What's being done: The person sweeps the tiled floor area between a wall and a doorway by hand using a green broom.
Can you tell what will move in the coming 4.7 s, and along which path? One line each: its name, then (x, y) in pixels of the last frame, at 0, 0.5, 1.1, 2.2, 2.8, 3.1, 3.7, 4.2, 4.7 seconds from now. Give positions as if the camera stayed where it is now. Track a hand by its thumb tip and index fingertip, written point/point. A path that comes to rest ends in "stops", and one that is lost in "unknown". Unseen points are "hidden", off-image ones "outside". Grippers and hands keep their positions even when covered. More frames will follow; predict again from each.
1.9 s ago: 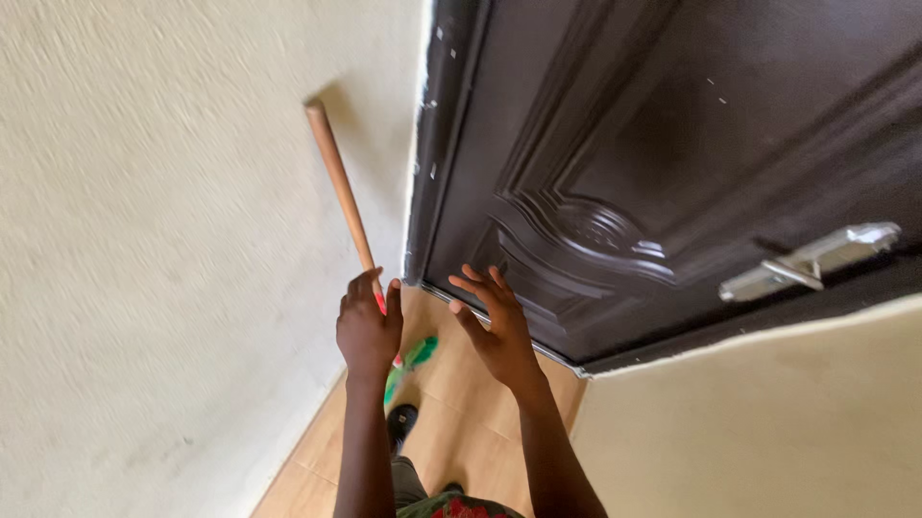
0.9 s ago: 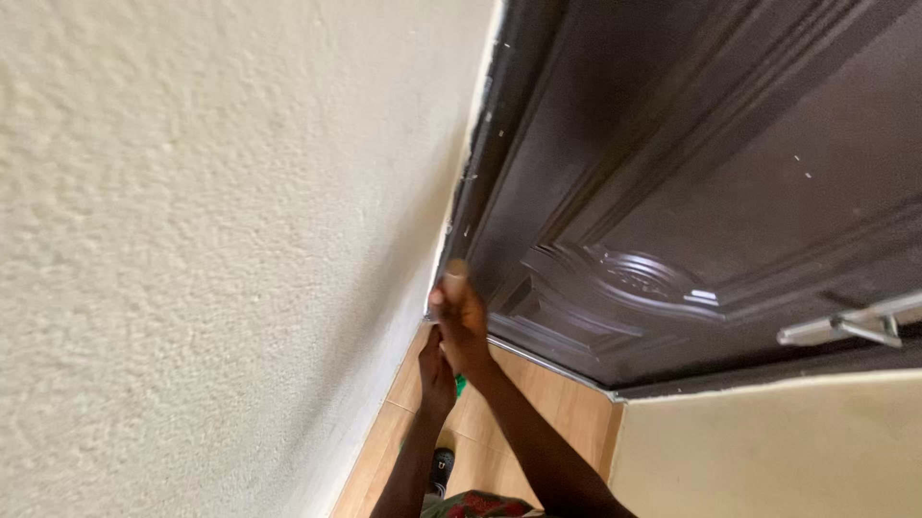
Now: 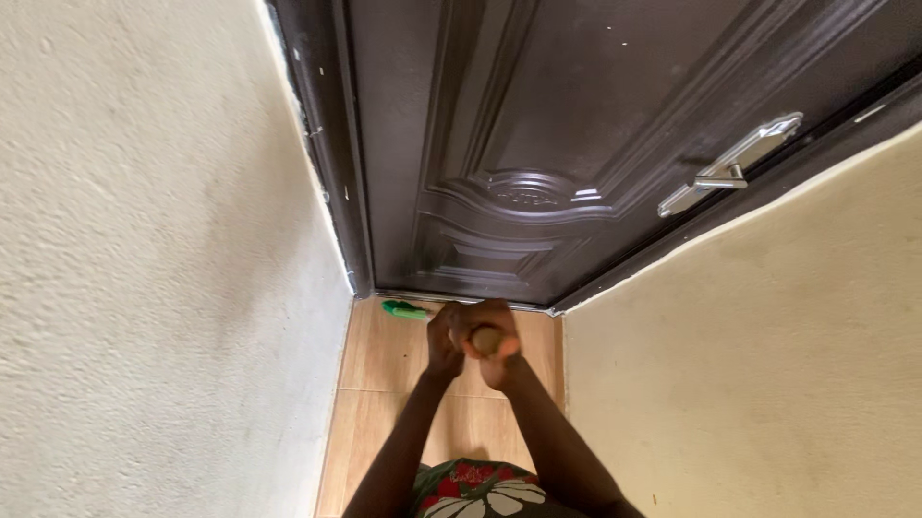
green broom with wooden handle: (444, 321) (504, 363) (563, 399) (688, 486) (695, 456) outside (604, 442) (513, 490) outside
left hand: (468, 328)/(469, 317) (527, 363)/(518, 349) (605, 416)/(588, 403) (692, 506)/(655, 485) (669, 482)/(672, 457) outside (597, 465)/(589, 437) (521, 486)/(514, 459) (493, 500)/(477, 495)
right hand: (522, 353)/(475, 353) (613, 399)/(549, 389) (752, 460)/(657, 452) outside outside outside outside outside outside

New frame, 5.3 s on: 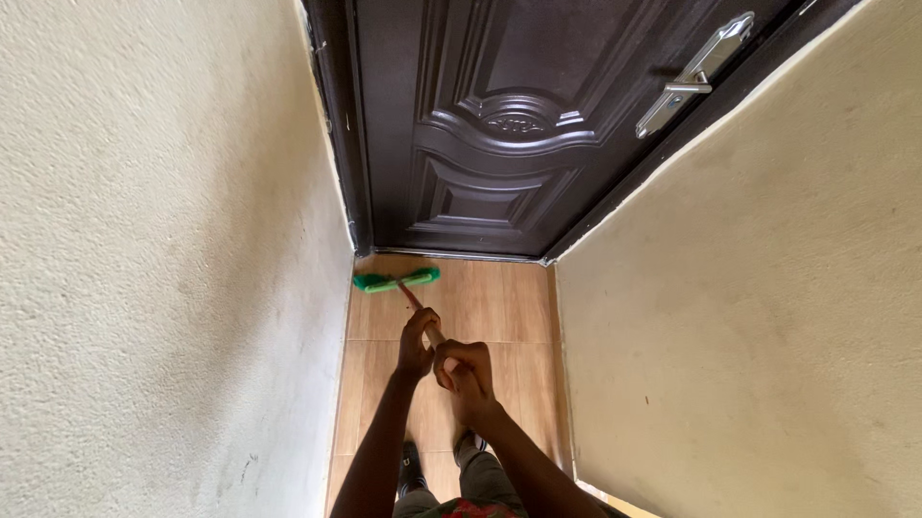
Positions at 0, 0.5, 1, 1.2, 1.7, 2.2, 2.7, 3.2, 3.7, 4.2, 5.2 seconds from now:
green broom with wooden handle: (421, 312) (453, 394) (433, 312) (433, 316) (458, 381) (458, 364) (453, 377) (502, 424) (561, 345) (608, 422) (670, 339)
left hand: (445, 334)/(433, 327) (493, 399)/(484, 392) (449, 340)/(440, 318) (451, 336)/(437, 317) (500, 402)/(488, 380) (494, 381)/(472, 377) (489, 392)/(471, 377) (530, 439)/(508, 431) (548, 376)/(556, 353) (613, 444)/(583, 436) (676, 364)/(657, 369)
right hand: (451, 361)/(454, 386) (539, 364)/(531, 407) (463, 361)/(464, 398) (445, 357)/(448, 389) (554, 372)/(544, 419) (556, 435)/(540, 463) (538, 383)/(535, 435) (640, 427)/(615, 473) (637, 394)/(612, 430) (761, 442)/(731, 473) (749, 379)/(741, 397)

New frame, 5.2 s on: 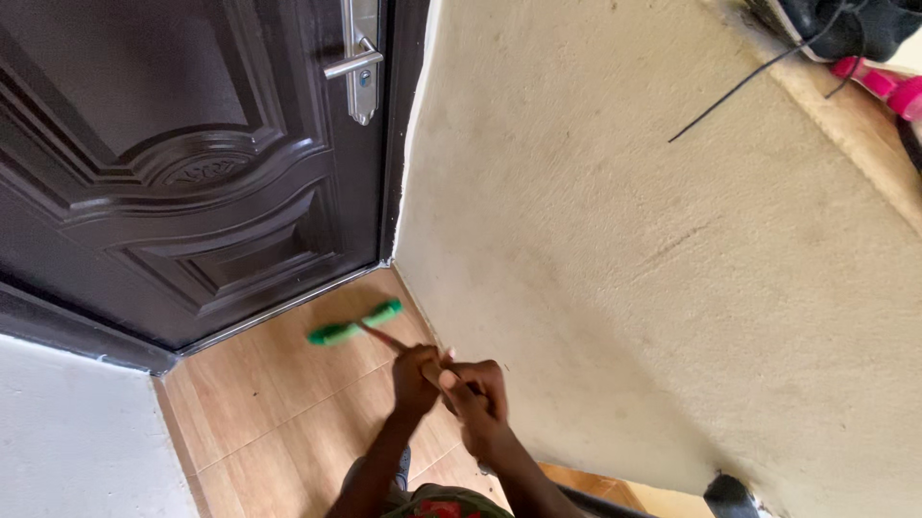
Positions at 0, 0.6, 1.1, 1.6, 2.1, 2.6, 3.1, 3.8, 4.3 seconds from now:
green broom with wooden handle: (406, 353) (421, 364) (407, 351) (444, 393) (415, 343) (408, 298) (413, 306) (394, 295) (398, 382)
left hand: (450, 355)/(435, 371) (442, 388)/(447, 376) (444, 370)/(427, 365) (480, 411)/(484, 395) (447, 378)/(432, 363) (434, 313)/(436, 312) (440, 323)/(436, 324) (437, 324)/(425, 315) (453, 396)/(437, 391)
right hand: (451, 384)/(458, 402) (464, 406)/(476, 431) (431, 396)/(439, 417) (518, 402)/(508, 414) (430, 408)/(469, 414) (457, 279)/(463, 270) (454, 298)/(451, 294) (448, 311)/(451, 319) (466, 366)/(467, 388)

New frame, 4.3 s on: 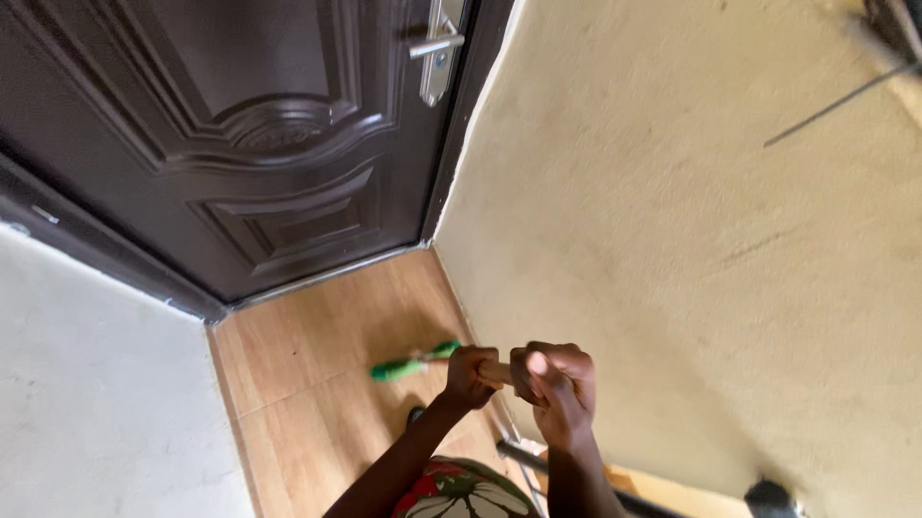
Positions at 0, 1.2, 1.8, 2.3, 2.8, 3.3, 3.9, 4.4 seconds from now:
green broom with wooden handle: (458, 364) outside (243, 499) outside outside outside (509, 491) outside
left hand: (504, 381)/(484, 373) (398, 498)/(390, 480) (304, 494)/(311, 462) outside (345, 484)/(325, 496) outside (538, 514)/(510, 477) outside
right hand: (542, 356)/(539, 377) outside outside outside outside outside outside outside

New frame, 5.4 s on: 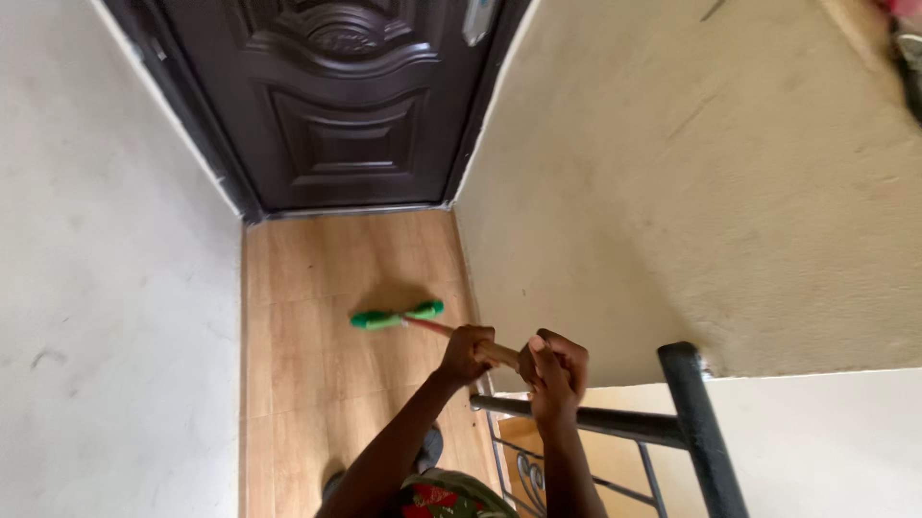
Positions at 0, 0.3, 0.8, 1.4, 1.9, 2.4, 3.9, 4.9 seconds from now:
green broom with wooden handle: (455, 335) (383, 424) (284, 388) (258, 437) (238, 443) (261, 393) (396, 421) (489, 308)
left hand: (500, 362)/(483, 352) (431, 428)/(428, 419) (351, 418)/(347, 389) (354, 443)/(347, 426) (303, 465)/(318, 438) (320, 398)/(305, 385) (439, 418)/(441, 408) (513, 338)/(502, 315)
right hand: (539, 340)/(539, 361) (447, 382)/(458, 415) (285, 473)/(315, 482) (289, 459)/(317, 496) outside (238, 463)/(254, 456) (438, 397)/(439, 401) (546, 329)/(556, 341)

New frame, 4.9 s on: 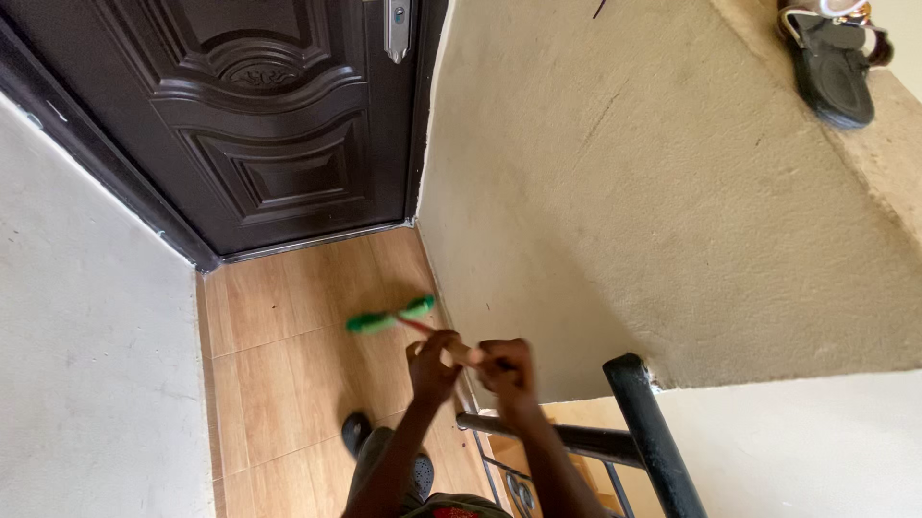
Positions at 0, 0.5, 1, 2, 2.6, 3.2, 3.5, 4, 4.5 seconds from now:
green broom with wooden handle: (432, 335) (430, 326) (387, 227) (373, 182) (370, 215) (313, 177) (298, 175) (307, 206) (237, 185)
left hand: (469, 359)/(456, 336) (477, 348)/(452, 347) (418, 265)/(412, 242) (412, 237)/(404, 220) (420, 259)/(413, 238) (350, 222)/(351, 212) (331, 213)/(335, 198) (355, 216)/(362, 227) (301, 211)/(297, 223)
right hand: (482, 358)/(496, 368) (468, 340)/(496, 353) (404, 258)/(428, 274) (374, 200)/(403, 219) (410, 173)/(422, 204) (327, 191)/(348, 212) (303, 196)/(329, 212) (300, 119)/(330, 151) (235, 162)/(274, 175)

